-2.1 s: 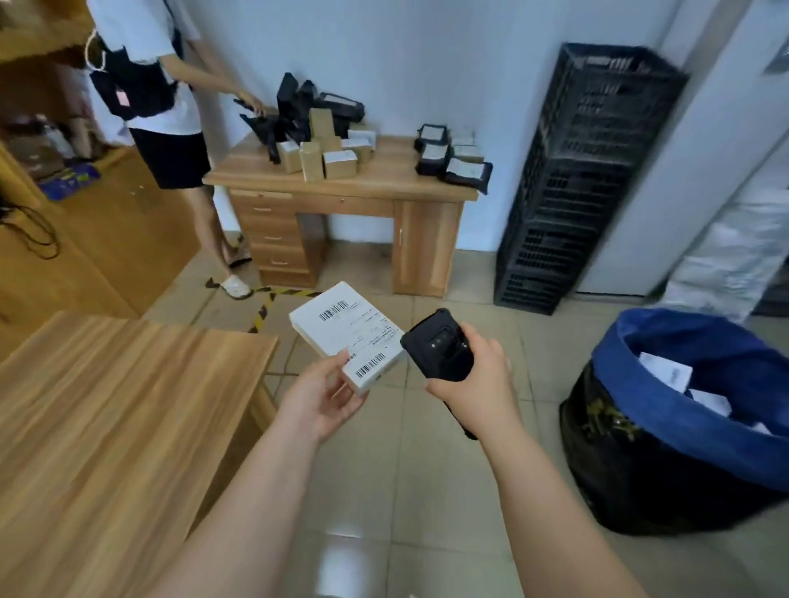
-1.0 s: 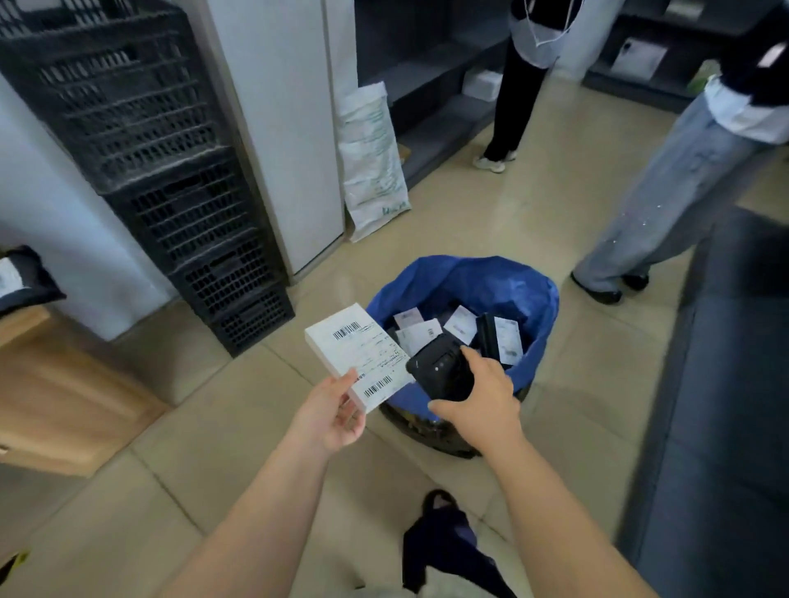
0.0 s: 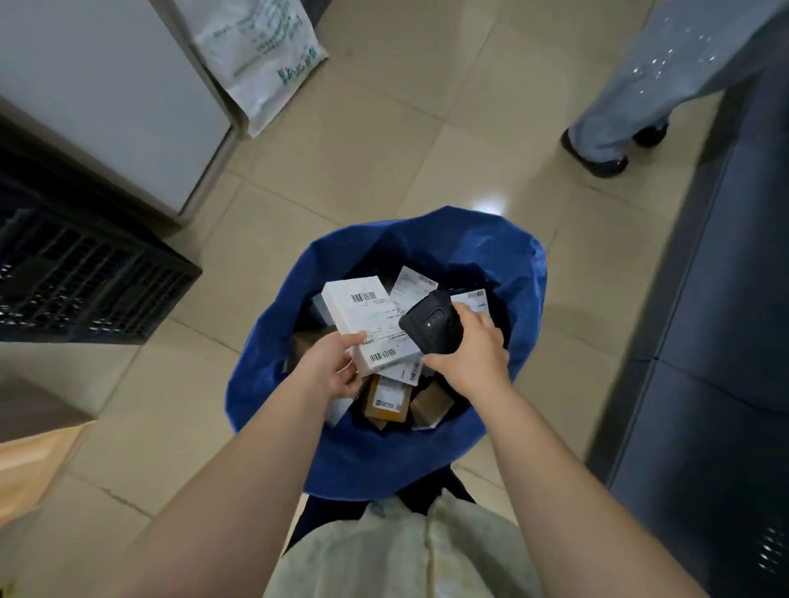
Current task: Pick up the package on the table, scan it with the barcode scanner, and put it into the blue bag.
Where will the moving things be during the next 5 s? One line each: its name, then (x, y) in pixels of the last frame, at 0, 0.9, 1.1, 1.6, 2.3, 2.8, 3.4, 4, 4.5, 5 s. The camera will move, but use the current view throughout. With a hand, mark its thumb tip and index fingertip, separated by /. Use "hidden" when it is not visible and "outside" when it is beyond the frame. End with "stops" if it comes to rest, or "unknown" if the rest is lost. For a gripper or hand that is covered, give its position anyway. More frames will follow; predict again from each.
black barcode scanner: (432, 324) (383, 277) (345, 268) (60, 568) hidden hidden hidden hidden hidden hidden
flat white labelled box: (370, 323) hidden hidden (394, 444) hidden hidden hidden hidden hidden hidden
left hand: (372, 340)/(366, 337) (340, 296)/(322, 251) (302, 310)/(271, 252) outside unknown
right hand: (423, 354)/(454, 301) (381, 310)/(406, 245) (352, 311)/(362, 231) (136, 581)/(19, 495) unknown

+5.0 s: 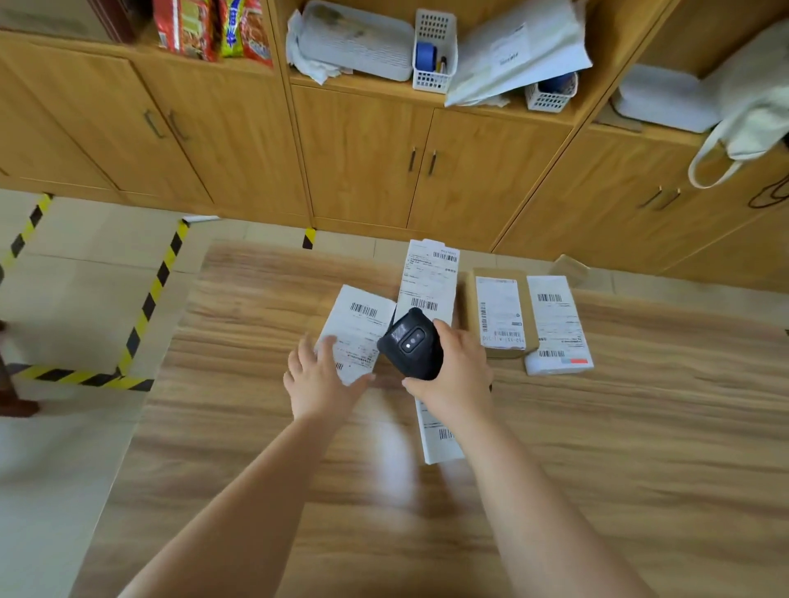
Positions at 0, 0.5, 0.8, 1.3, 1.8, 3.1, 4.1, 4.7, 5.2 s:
black barcode scanner: (412, 345) (429, 373) (471, 396) outside outside outside hidden hidden hidden
white labelled box with hang tab: (355, 330) (342, 354) (378, 351) (575, 501) outside outside hidden hidden hidden
left hand: (370, 375)/(329, 338) (346, 377)/(330, 368) (377, 404)/(365, 383) outside/(546, 535) outside outside unknown
right hand: (407, 378)/(435, 317) (424, 410)/(447, 342) (469, 440)/(503, 358) outside outside outside unknown

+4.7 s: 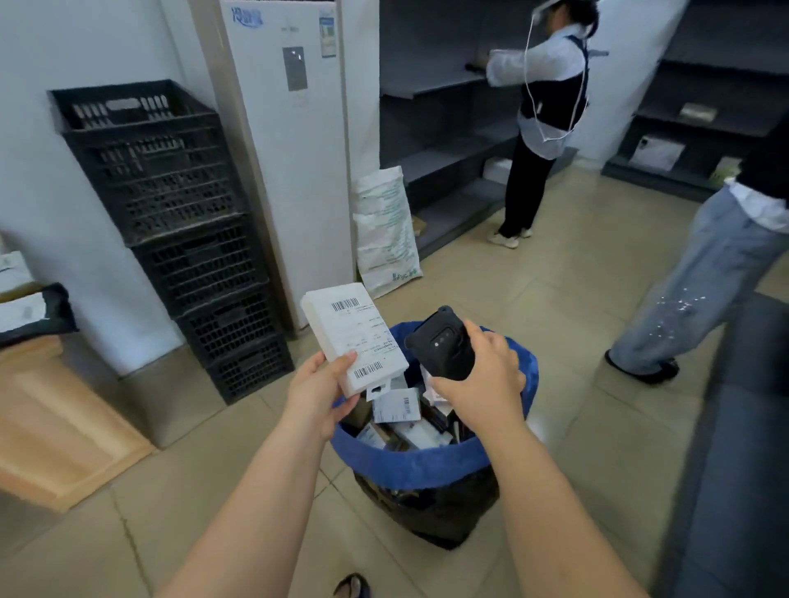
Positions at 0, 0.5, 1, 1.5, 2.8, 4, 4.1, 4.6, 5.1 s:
black barcode scanner: (440, 345) (447, 327) (439, 356) (433, 365) (276, 292) hidden hidden hidden hidden
white labelled box with hang tab: (354, 337) (386, 327) (405, 357) (412, 353) hidden hidden hidden hidden hidden
left hand: (354, 355)/(343, 348) (383, 334)/(375, 333) (400, 365)/(396, 365) (401, 367)/(398, 356) (221, 368)/(169, 350) unknown
right hand: (432, 373)/(464, 317) (438, 340)/(470, 313) (432, 367)/(454, 349) (426, 376)/(448, 360) (293, 316)/(268, 260) unknown

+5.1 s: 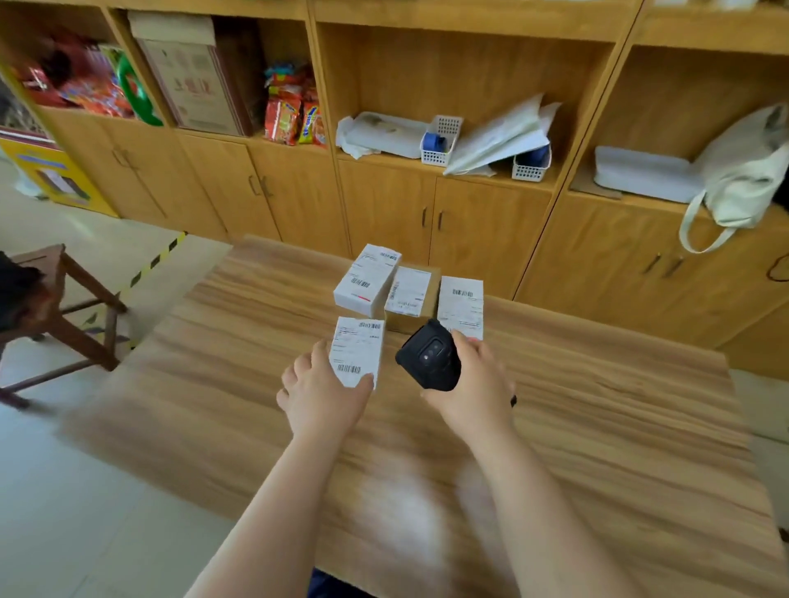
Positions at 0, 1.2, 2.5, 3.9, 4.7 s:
black barcode scanner: (429, 356) (426, 322) outside outside hidden
wide white labelled box: (356, 351) (393, 309) (596, 58) (672, 427) hidden
left hand: (368, 371)/(318, 339) (361, 321)/(354, 313) (585, 97)/(536, 42) (618, 468)/(610, 417) unknown
right hand: (423, 386)/(453, 325) (408, 354)/(445, 304) outside outside unknown

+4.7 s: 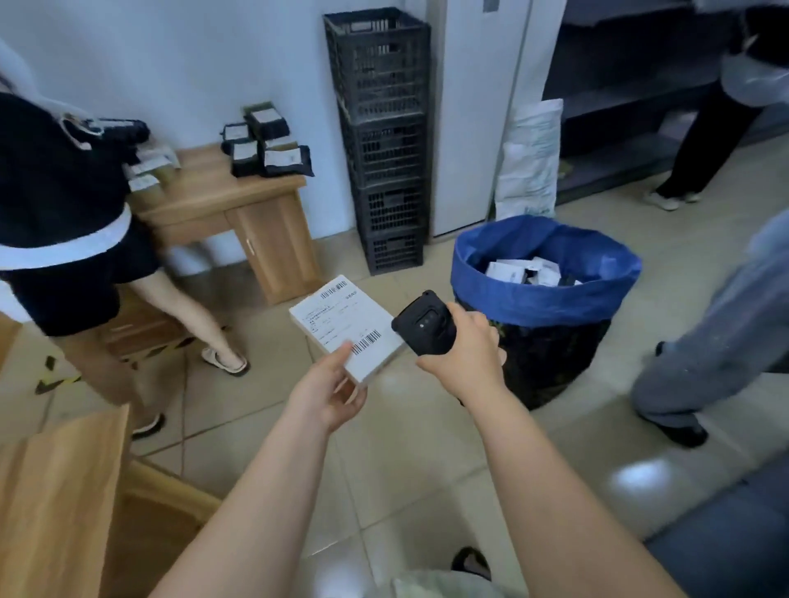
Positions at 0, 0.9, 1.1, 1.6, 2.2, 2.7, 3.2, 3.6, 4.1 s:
black barcode scanner: (424, 325) (560, 214) (573, 207) (558, 249) (550, 248) (512, 180) (398, 181) (244, 250) (90, 435)
wide white labelled box: (348, 327) (489, 211) (503, 208) (526, 280) (526, 310) (526, 310) hidden hidden hidden
left hand: (356, 342)/(353, 347) (492, 220)/(483, 222) (501, 215)/(496, 213) (520, 274)/(519, 269) (521, 257)/(525, 253) (494, 194)/(480, 182) (363, 206)/(333, 194) (218, 293)/(162, 292) (105, 474)/(20, 509)
right hand: (422, 356)/(438, 312) (548, 223)/(577, 208) (558, 214)/(590, 204) (548, 254)/(572, 247) (545, 253)/(563, 245) (515, 189)/(518, 175) (411, 192)/(397, 171) (268, 265)/(231, 230) (137, 434)/(56, 415)

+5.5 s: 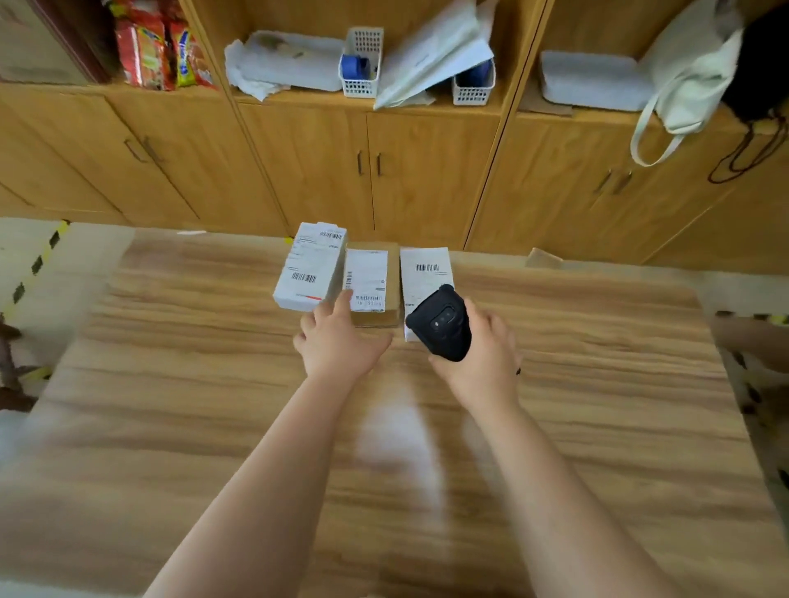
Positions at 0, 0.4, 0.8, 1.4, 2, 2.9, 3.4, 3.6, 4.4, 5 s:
black barcode scanner: (439, 323) (433, 320) (405, 344) (494, 546) outside outside hidden hidden hidden hidden
brown cardboard box with label: (369, 281) (369, 280) (356, 307) (421, 458) (530, 516) outside hidden hidden hidden hidden
left hand: (388, 330)/(345, 288) (400, 312)/(359, 272) (367, 361)/(318, 300) (423, 561)/(416, 486) outside/(530, 521) outside unknown
right hand: (434, 356)/(464, 299) (423, 348)/(459, 298) (402, 379)/(432, 313) outside/(515, 515) outside outside unknown

